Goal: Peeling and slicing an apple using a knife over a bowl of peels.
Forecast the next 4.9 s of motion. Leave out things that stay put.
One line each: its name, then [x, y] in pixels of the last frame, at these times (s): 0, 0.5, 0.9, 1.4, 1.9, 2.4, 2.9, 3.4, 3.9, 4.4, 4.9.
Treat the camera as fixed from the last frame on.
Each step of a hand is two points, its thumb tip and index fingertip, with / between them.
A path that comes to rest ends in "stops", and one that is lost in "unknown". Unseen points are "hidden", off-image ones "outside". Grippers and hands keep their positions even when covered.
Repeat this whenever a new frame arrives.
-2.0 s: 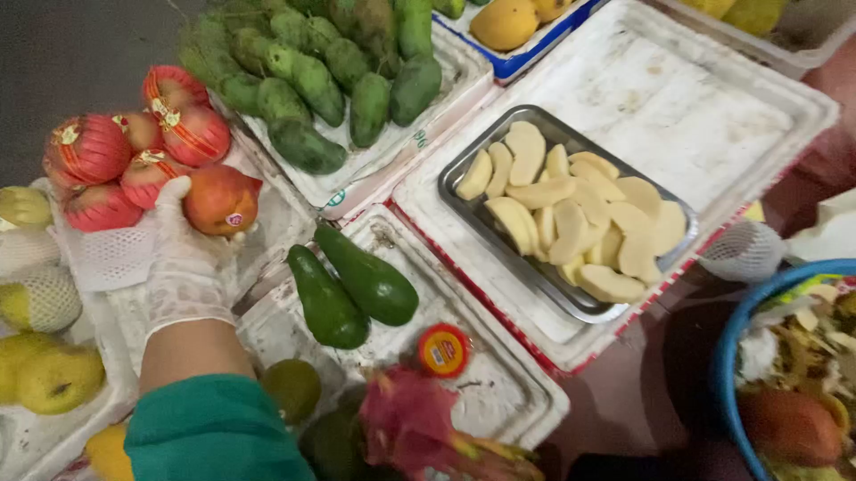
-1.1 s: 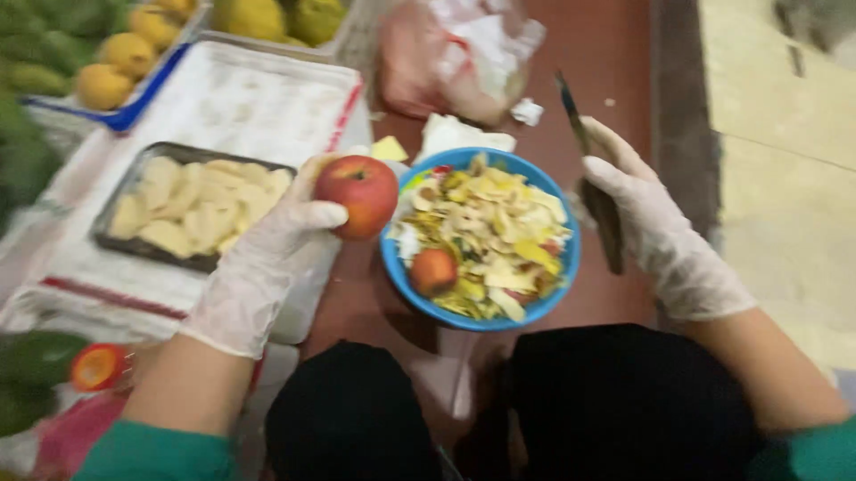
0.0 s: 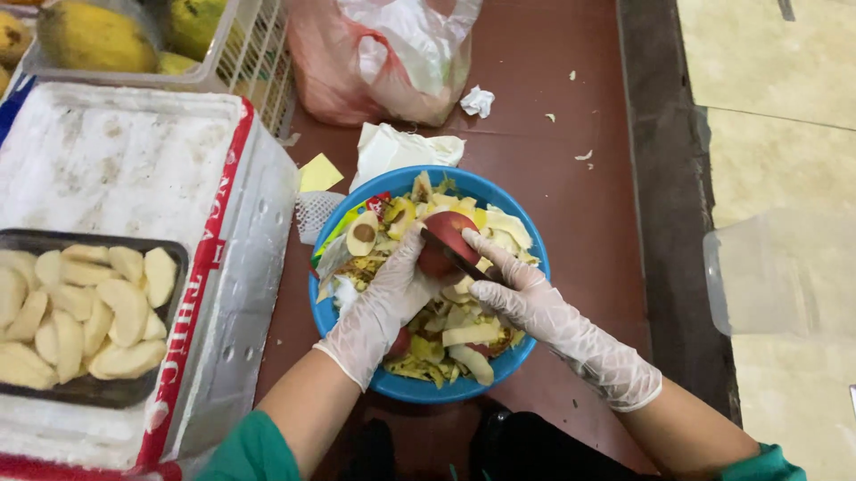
red apple: [447, 243] [435, 259] [440, 268] [425, 263] [429, 256] [427, 261] [427, 247] [441, 247] [442, 239] [443, 237] [424, 240]
dark-bladed knife: [481, 274] [467, 295] [465, 301] [447, 278] [460, 264] [454, 283] [455, 255] [467, 270] [471, 243] [490, 265] [517, 254]
left hand: [423, 218]/[446, 220] [406, 222]/[430, 230] [416, 234]/[434, 246] [399, 231]/[415, 227] [403, 232]/[407, 214] [414, 229]/[432, 239] [421, 245]/[408, 213] [411, 223]/[441, 229] [440, 239]/[427, 198] [467, 279]/[425, 201] [449, 268]/[420, 206]
right hand: [470, 289]/[468, 240] [460, 311]/[458, 258] [445, 321]/[449, 259] [431, 289]/[436, 244] [440, 277]/[443, 231] [440, 297]/[442, 233] [435, 271]/[437, 226] [449, 284]/[458, 209] [458, 260]/[464, 205] [476, 243]/[469, 207] [482, 244]/[474, 216]

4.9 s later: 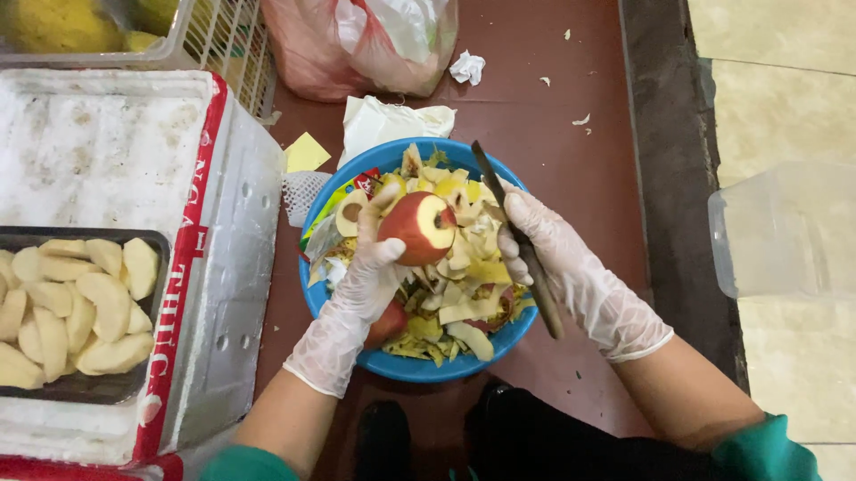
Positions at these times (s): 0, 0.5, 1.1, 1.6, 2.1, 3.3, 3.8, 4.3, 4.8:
red apple: [417, 228] [413, 236] [422, 253] [414, 247] [417, 243] [434, 234] [438, 241] [430, 252] [445, 231]
dark-bladed knife: [518, 239] [486, 268] [509, 265] [509, 271] [468, 256] [473, 247] [478, 238] [474, 256] [482, 237]
left hand: [445, 257]/[410, 192] [401, 221]/[413, 213] [395, 212]/[441, 238] [383, 208]/[418, 225] [392, 212]/[425, 228] [408, 224]/[423, 224] [412, 220]/[424, 218] [404, 213]/[426, 216] [423, 227]/[438, 219]
right hand: [480, 230]/[469, 200] [471, 248]/[460, 212] [485, 242]/[470, 201] [482, 248]/[468, 210] [453, 264]/[455, 212] [447, 266]/[455, 207] [463, 258]/[465, 211] [462, 270]/[455, 225] [476, 252]/[476, 221]

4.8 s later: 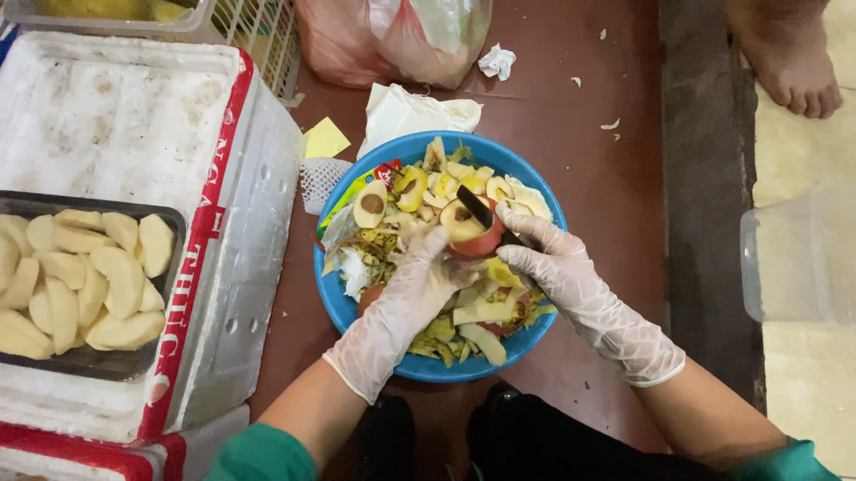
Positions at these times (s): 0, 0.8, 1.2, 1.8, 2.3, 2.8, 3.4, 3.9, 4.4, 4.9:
red apple: [469, 227] [461, 236] [461, 242] [462, 219] [448, 214] [457, 222] [463, 213] stops
dark-bladed knife: [508, 237] [508, 249] [506, 250] [499, 225] [490, 214] [500, 222] [503, 210] [495, 212] [493, 224] [494, 219]
left hand: [448, 222]/[463, 214] [440, 224]/[438, 212] [442, 228]/[450, 204] [450, 192]/[462, 191] [441, 185]/[446, 180] [456, 190]/[467, 181] [463, 176]/[470, 178] [450, 187]/[459, 179] [449, 195]/[446, 176] [455, 203]/[442, 172]
right hand: [501, 251]/[503, 219] [484, 263]/[490, 207] [491, 264]/[488, 212] [486, 233]/[490, 195] [478, 235]/[477, 183] [483, 242]/[483, 197] [490, 228]/[492, 184] [490, 229]/[494, 186] [475, 238]/[476, 185] [479, 236]/[475, 196]

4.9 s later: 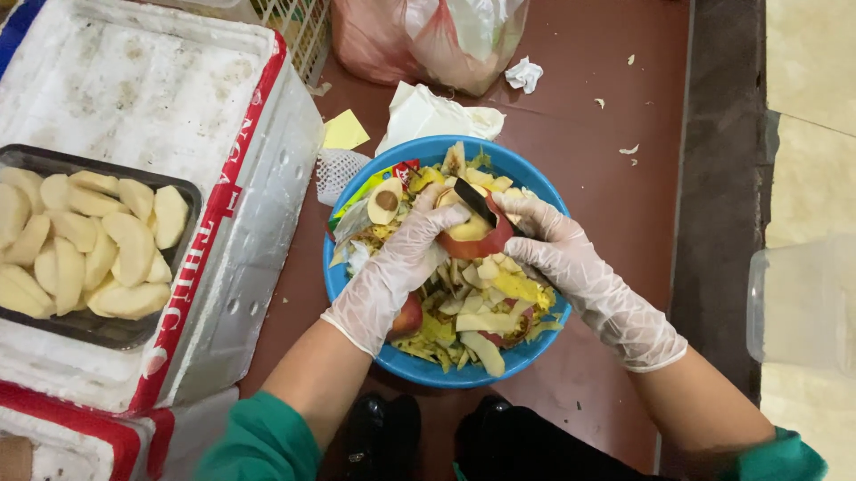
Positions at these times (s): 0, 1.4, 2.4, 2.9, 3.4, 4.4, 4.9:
red apple: [472, 223] [471, 231] [495, 215] [472, 224] [474, 232] [476, 250] [474, 235]
dark-bladed knife: [511, 231] [508, 235] [528, 236] [512, 249] [511, 245] [516, 253] [512, 255]
left hand: [471, 210]/[461, 179] [481, 227]/[459, 184] [508, 266]/[480, 168] [472, 251]/[464, 179] [484, 272]/[477, 191] [474, 290]/[478, 214] [488, 268]/[484, 194]
right hand: [494, 246]/[494, 206] [495, 246]/[502, 204] [514, 258]/[521, 210] [487, 267]/[489, 203] [500, 262]/[501, 217] [499, 260]/[500, 215] [490, 273]/[496, 209]

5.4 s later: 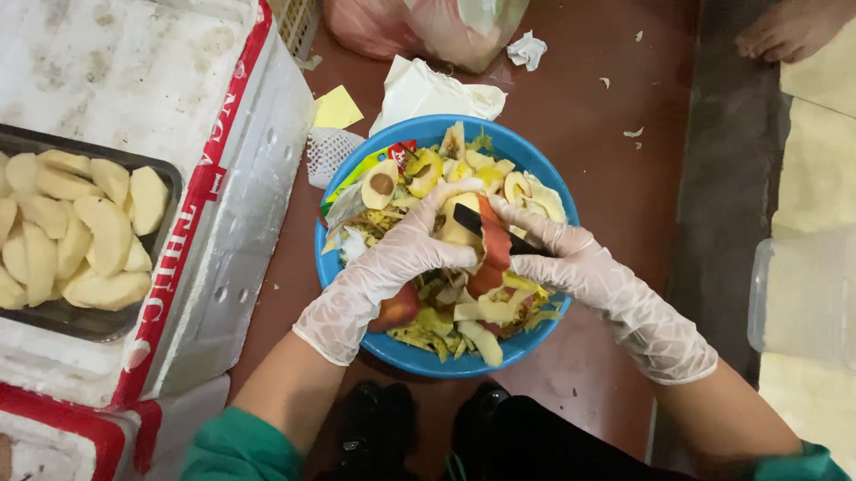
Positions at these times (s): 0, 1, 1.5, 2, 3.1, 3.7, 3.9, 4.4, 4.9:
left hand: [483, 270]/[479, 187] [490, 269]/[469, 190] [495, 271]/[472, 183] [488, 275]/[484, 189] [499, 257]/[473, 179] [490, 264]/[476, 193] [481, 260]/[472, 188] [481, 268]/[486, 192] [497, 256]/[486, 188]
right hand: [499, 249]/[502, 204] [500, 251]/[504, 204] [502, 258]/[507, 210] [493, 266]/[494, 207] [493, 266]/[501, 214] [503, 255]/[503, 210] [501, 253]/[501, 208] [507, 254]/[509, 210] [496, 262]/[505, 211]

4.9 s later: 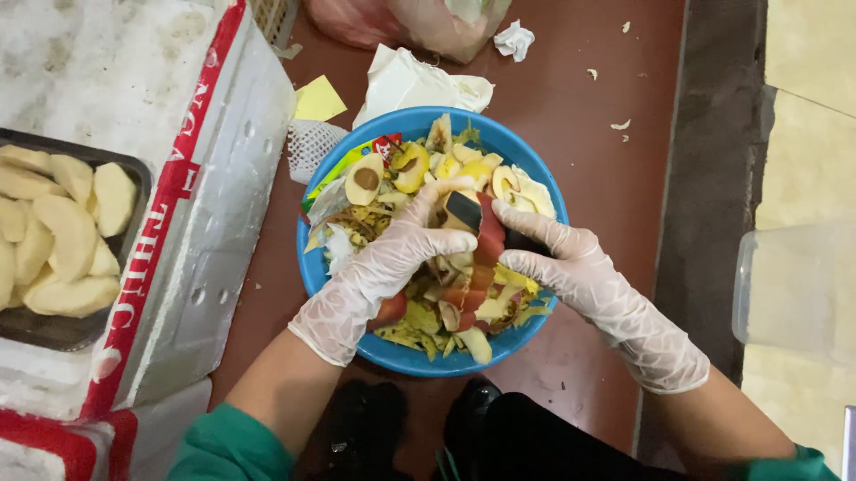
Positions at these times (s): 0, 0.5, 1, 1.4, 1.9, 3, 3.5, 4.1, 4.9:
red apple: [465, 224] [483, 226] [488, 225] [489, 215] [497, 220] [510, 215] [508, 216] [505, 209] [505, 216]
dark-bladed knife: [515, 240] [526, 235] [534, 241] [524, 237] [533, 232] [540, 244] [541, 250] [548, 241] [533, 239]
left hand: [488, 254]/[476, 183] [492, 263]/[492, 184] [496, 262]/[503, 183] [498, 243]/[499, 178] [500, 240]/[489, 182] [520, 241]/[516, 177] [519, 256]/[520, 177] [504, 246]/[510, 174] [504, 253]/[515, 182]
right hand: [486, 260]/[496, 207] [502, 250]/[512, 197] [515, 258]/[522, 207] [504, 258]/[517, 192] [517, 245]/[524, 204] [521, 258]/[530, 205] [524, 259]/[530, 199] [538, 254]/[527, 189] [528, 255]/[525, 208]

